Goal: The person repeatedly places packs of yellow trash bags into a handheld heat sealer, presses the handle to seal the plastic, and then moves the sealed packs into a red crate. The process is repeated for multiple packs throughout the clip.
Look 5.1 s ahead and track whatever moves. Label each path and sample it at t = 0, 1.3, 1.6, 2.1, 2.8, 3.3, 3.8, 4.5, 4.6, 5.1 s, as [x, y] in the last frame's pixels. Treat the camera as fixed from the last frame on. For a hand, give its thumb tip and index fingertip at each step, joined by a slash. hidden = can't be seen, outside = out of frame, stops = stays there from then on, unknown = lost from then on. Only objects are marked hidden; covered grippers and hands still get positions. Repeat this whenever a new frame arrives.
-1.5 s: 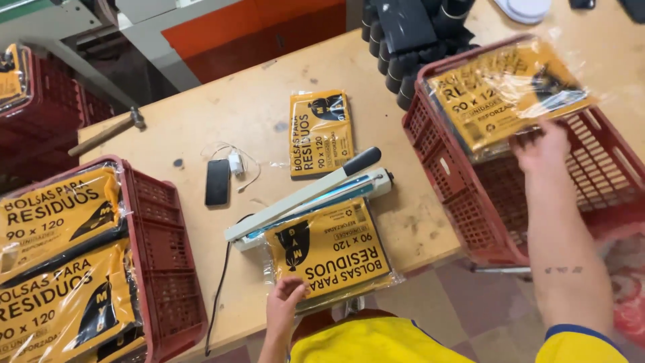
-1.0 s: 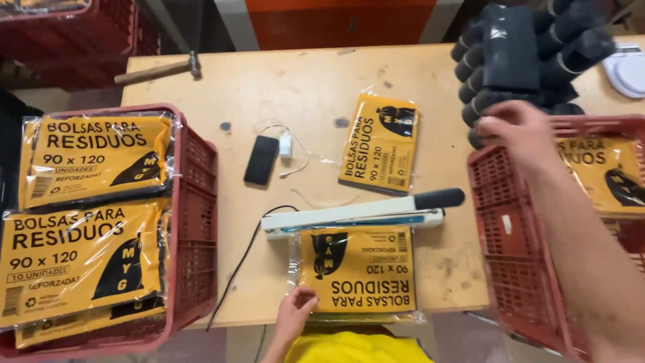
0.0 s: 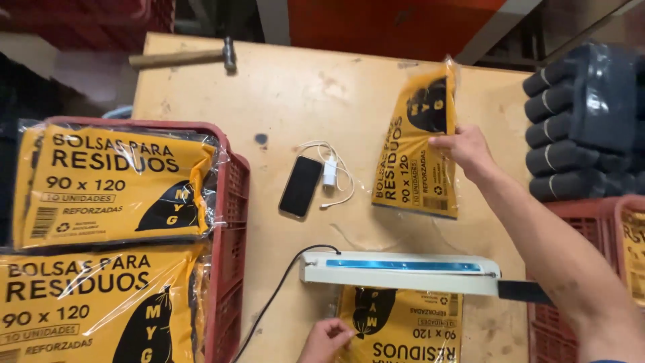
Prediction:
yellow pack of trash bags: [416, 146] [391, 347] [386, 343] [401, 336] [403, 342] [402, 337] stops
white heat sealer with black handle: [405, 274] [405, 274] [405, 274] [405, 274] [405, 274] [403, 271] [396, 263] stops
left hand: [353, 332]/[353, 336] [383, 338]/[371, 329] [356, 296]/[354, 295] [359, 287]/[358, 284] [355, 288]/[362, 288] [358, 292]/[359, 289] [354, 286]/[357, 290] [353, 287]/[356, 293] [353, 286]/[356, 293] [356, 285]/[361, 294]
right hand: [432, 143]/[435, 141] [440, 318]/[442, 305] [432, 290]/[432, 288] [447, 273]/[448, 276] [540, 256]/[552, 252] [512, 253]/[510, 240] [491, 254]/[483, 247] [482, 254]/[476, 249] stops

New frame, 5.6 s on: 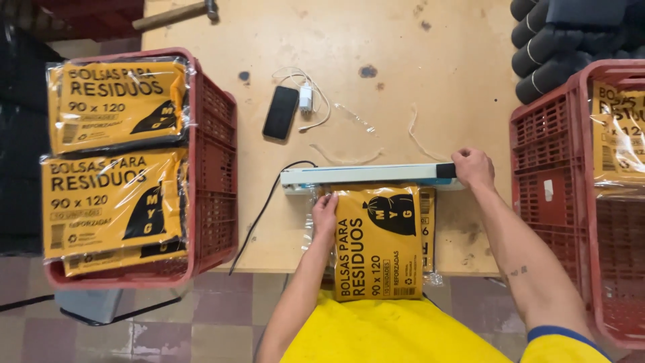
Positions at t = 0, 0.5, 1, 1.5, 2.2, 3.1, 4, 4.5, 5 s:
yellow pack of trash bags: [377, 243] [382, 258] [407, 331] outside outside outside outside outside outside
left hand: [341, 197]/[342, 199] [353, 221]/[345, 213] [369, 316]/[365, 311] outside outside outside outside outside outside
right hand: [455, 157]/[454, 158] [508, 179]/[511, 171] [422, 301]/[425, 270] outside outside outside outside outside outside/[625, 340]

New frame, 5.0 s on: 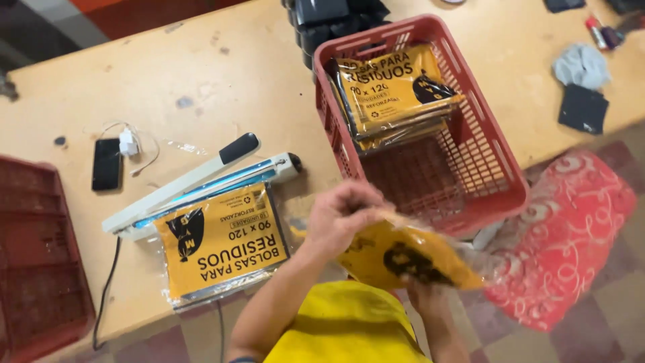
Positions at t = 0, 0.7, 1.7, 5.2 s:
yellow pack of trash bags: [403, 254] [408, 88] [365, 92] hidden
left hand: [384, 216]/[381, 204] [350, 229]/[349, 224] [300, 306]/[296, 304] unknown
right hand: [405, 277]/[425, 244] [442, 107]/[429, 103] [400, 160]/[399, 160] unknown

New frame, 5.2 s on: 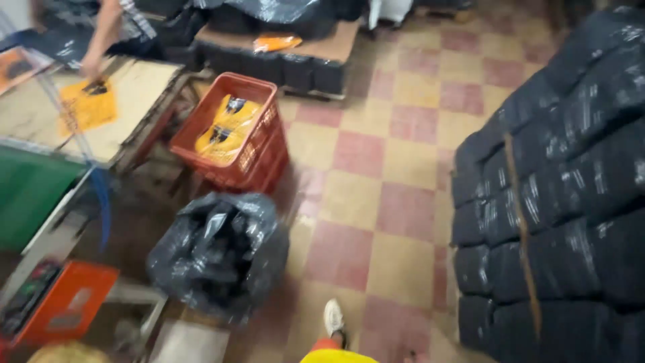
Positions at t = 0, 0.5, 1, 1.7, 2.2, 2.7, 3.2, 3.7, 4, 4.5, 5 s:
stack of yellow trash bag packs: [237, 112] [237, 112] [237, 112] [237, 112] [240, 108] [241, 108] [237, 105] [234, 99] [237, 108] [236, 108] [233, 105]

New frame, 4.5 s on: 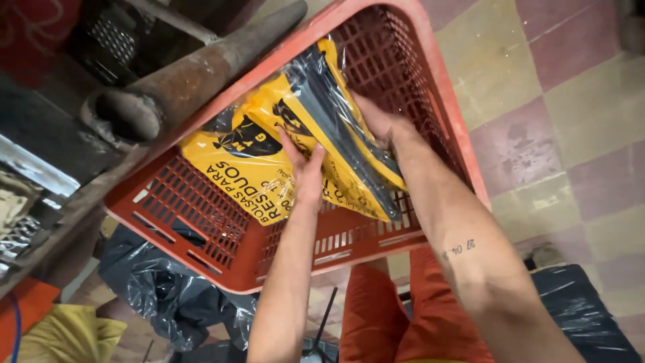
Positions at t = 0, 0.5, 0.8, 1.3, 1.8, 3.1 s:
stack of yellow trash bag packs: [324, 136] [309, 186] [236, 215] [242, 185] [244, 186] [241, 230]
stack of yellow trash bag packs: [242, 166] [242, 166] [242, 166] [242, 166] [242, 166] [270, 183]
left hand: [321, 142]/[278, 129] [323, 206]/[252, 187] [246, 215]/[185, 225] [238, 180]/[200, 190] [232, 187]/[213, 197] [226, 224]/[205, 212]
right hand: [338, 87]/[326, 116] [339, 162]/[331, 186] [249, 186]/[271, 195] [262, 156]/[279, 135] [248, 154]/[266, 148] [263, 174]/[278, 198]

